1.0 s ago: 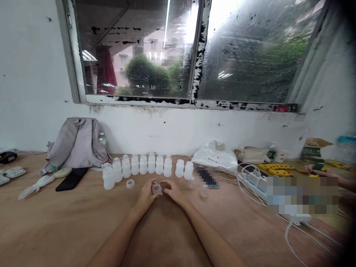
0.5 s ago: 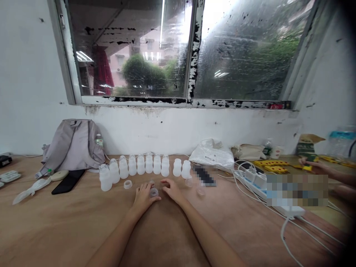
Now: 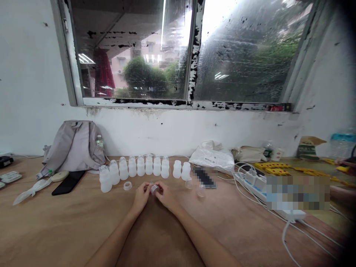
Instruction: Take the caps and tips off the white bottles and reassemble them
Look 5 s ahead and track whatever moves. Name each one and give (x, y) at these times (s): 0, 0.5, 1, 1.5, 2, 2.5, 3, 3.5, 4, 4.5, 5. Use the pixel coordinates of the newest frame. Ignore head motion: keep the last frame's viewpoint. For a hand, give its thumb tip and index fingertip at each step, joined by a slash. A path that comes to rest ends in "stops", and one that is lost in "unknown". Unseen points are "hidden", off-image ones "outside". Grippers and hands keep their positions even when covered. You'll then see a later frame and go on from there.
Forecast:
white plastic bottle: (177, 170) (177, 170) (177, 170) (177, 170) (177, 170) (177, 170) (177, 170) (177, 170) (177, 170) (174, 174) (163, 185)
left hand: (152, 185)/(153, 187) (154, 188)/(156, 187) (152, 195)/(155, 189) (154, 194)/(155, 190) (156, 192)/(157, 190) (157, 186)/(158, 187) (156, 187)/(157, 184) (153, 186)/(155, 184) (151, 187)/(152, 183) (156, 193)/(156, 189) (148, 181)/(148, 180)
right hand: (156, 192)/(153, 188) (158, 188)/(156, 188) (157, 190)/(157, 189) (159, 190)/(158, 189) (160, 190)/(158, 188) (160, 188)/(158, 187) (158, 188)/(156, 184) (158, 188)/(157, 186) (177, 171)/(179, 161) (176, 169)/(177, 169) (161, 192)/(163, 180)

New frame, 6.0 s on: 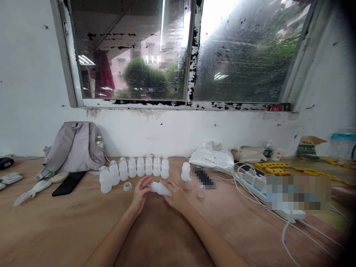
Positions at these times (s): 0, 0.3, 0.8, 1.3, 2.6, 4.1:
white plastic bottle: (162, 190) (162, 190) (162, 190) (162, 191) (153, 187) (155, 189)
white screw ring with clear tip: (154, 186) (153, 188) (153, 188) (153, 185) (155, 178) (163, 184)
clear plastic cap: (189, 185) (189, 185) (189, 185) (189, 185) hidden (167, 183)
left hand: (152, 187)/(148, 177) (151, 184)/(149, 181) (150, 185)/(148, 181) (155, 186)/(157, 185) (159, 194)/(154, 184) (159, 194)/(155, 183)

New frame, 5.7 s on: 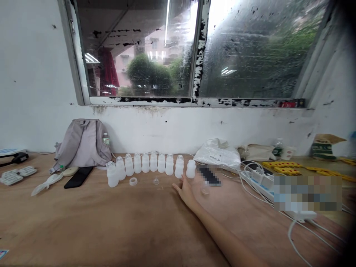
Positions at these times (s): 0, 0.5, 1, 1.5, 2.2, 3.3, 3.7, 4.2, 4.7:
white screw ring: (133, 182) (133, 182) (145, 181) (155, 180) (166, 185) (172, 186) (172, 185) (161, 179) (161, 179)
clear silicone tip: (156, 181) (156, 181) (156, 181) (160, 182) (166, 185) (171, 185) (171, 185) (159, 179) (158, 179)
right hand: (175, 184)/(181, 173) (175, 184)/(179, 175) (166, 188)/(163, 187) (167, 188)/(164, 186) (168, 184)/(168, 182) (176, 185)/(174, 183) (173, 185)/(171, 182) (179, 177)/(178, 176) (178, 173)/(181, 170)

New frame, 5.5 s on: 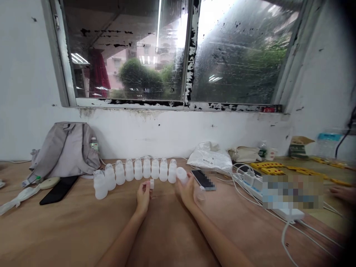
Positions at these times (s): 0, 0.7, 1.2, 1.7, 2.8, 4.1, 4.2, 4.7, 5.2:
white plastic bottle: (182, 177) (161, 188) (162, 190) (165, 197) (157, 194) (159, 198) stops
white screw ring: (152, 183) (151, 187) (153, 187) (156, 187) (154, 182) (164, 186) stops
clear silicone tip: (150, 183) hidden hidden (152, 183) (152, 178) (167, 183) (166, 183) hidden hidden
clear plastic cap: (200, 196) (200, 196) (200, 196) (200, 196) (200, 196) (171, 180) (171, 181) (169, 183) (167, 184)
left hand: (149, 182)/(150, 184) (149, 181)/(149, 189) (149, 183)/(146, 178) (154, 186)/(152, 180) (155, 183)/(160, 185) (154, 183)/(159, 191) stops
right hand: (179, 179)/(185, 173) (167, 194)/(162, 183) (166, 194)/(163, 183) (165, 189)/(162, 193) (163, 188)/(158, 193) (173, 173)/(173, 175) (173, 174)/(172, 176) (171, 176)/(171, 178) (166, 177)/(169, 180)

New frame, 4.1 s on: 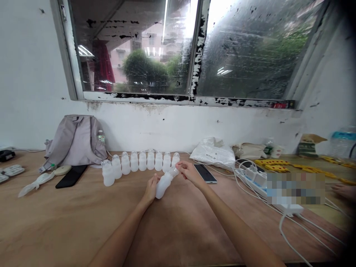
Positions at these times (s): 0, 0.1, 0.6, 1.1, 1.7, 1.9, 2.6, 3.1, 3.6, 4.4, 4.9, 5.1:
white plastic bottle: (162, 187) (162, 187) (162, 188) (161, 188) (162, 187) (158, 182) (185, 164) (186, 169) (185, 168) stops
white screw ring: (167, 177) (167, 177) (168, 178) (166, 178) (167, 177) (159, 174) (190, 159) (186, 162) (186, 162) stops
clear plastic cap: (174, 171) (174, 172) (172, 173) (170, 174) (169, 174) (160, 169) (192, 157) (187, 159) stops
left hand: (158, 174)/(162, 181) (158, 174)/(162, 181) (158, 173)/(162, 182) (157, 174)/(161, 182) (156, 174)/(161, 181) (153, 173)/(158, 176) (155, 174)/(155, 177) (155, 175)/(156, 177) (156, 175)/(157, 177) (159, 177)/(160, 178) (156, 178)/(156, 176) (162, 188)/(160, 179)
right hand: (176, 165)/(176, 167) (176, 165)/(175, 168) (174, 167)/(174, 170) (170, 168)/(172, 171) (172, 168)/(168, 179) (161, 180)/(161, 181) (179, 168)/(186, 163) (183, 173)/(189, 166) unknown

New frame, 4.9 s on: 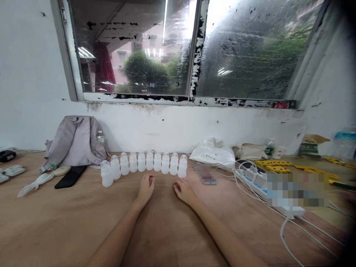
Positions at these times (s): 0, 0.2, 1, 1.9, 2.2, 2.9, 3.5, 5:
white plastic bottle: (182, 168) (182, 168) (182, 168) (170, 174) (163, 180) (167, 182) (167, 180) (160, 187)
white screw ring: (184, 161) (184, 161) (184, 161) (163, 172) (157, 182) (161, 184) (161, 184) (164, 178)
clear plastic cap: (184, 157) (184, 157) (184, 157) (158, 171) (154, 184) (158, 185) (157, 186) (166, 174)
left hand: (155, 179)/(155, 177) (160, 188)/(159, 180) (160, 189)/(158, 181) (157, 185)/(153, 169) (162, 187)/(160, 178) (164, 179)/(161, 182) (162, 177)/(162, 183) (163, 179)/(163, 176)
right hand: (176, 185)/(173, 185) (168, 191)/(165, 185) (179, 180)/(179, 176) (175, 179)/(175, 171) (171, 183)/(165, 173) (173, 181)/(169, 173) (174, 181)/(170, 173) (167, 174)/(164, 176)

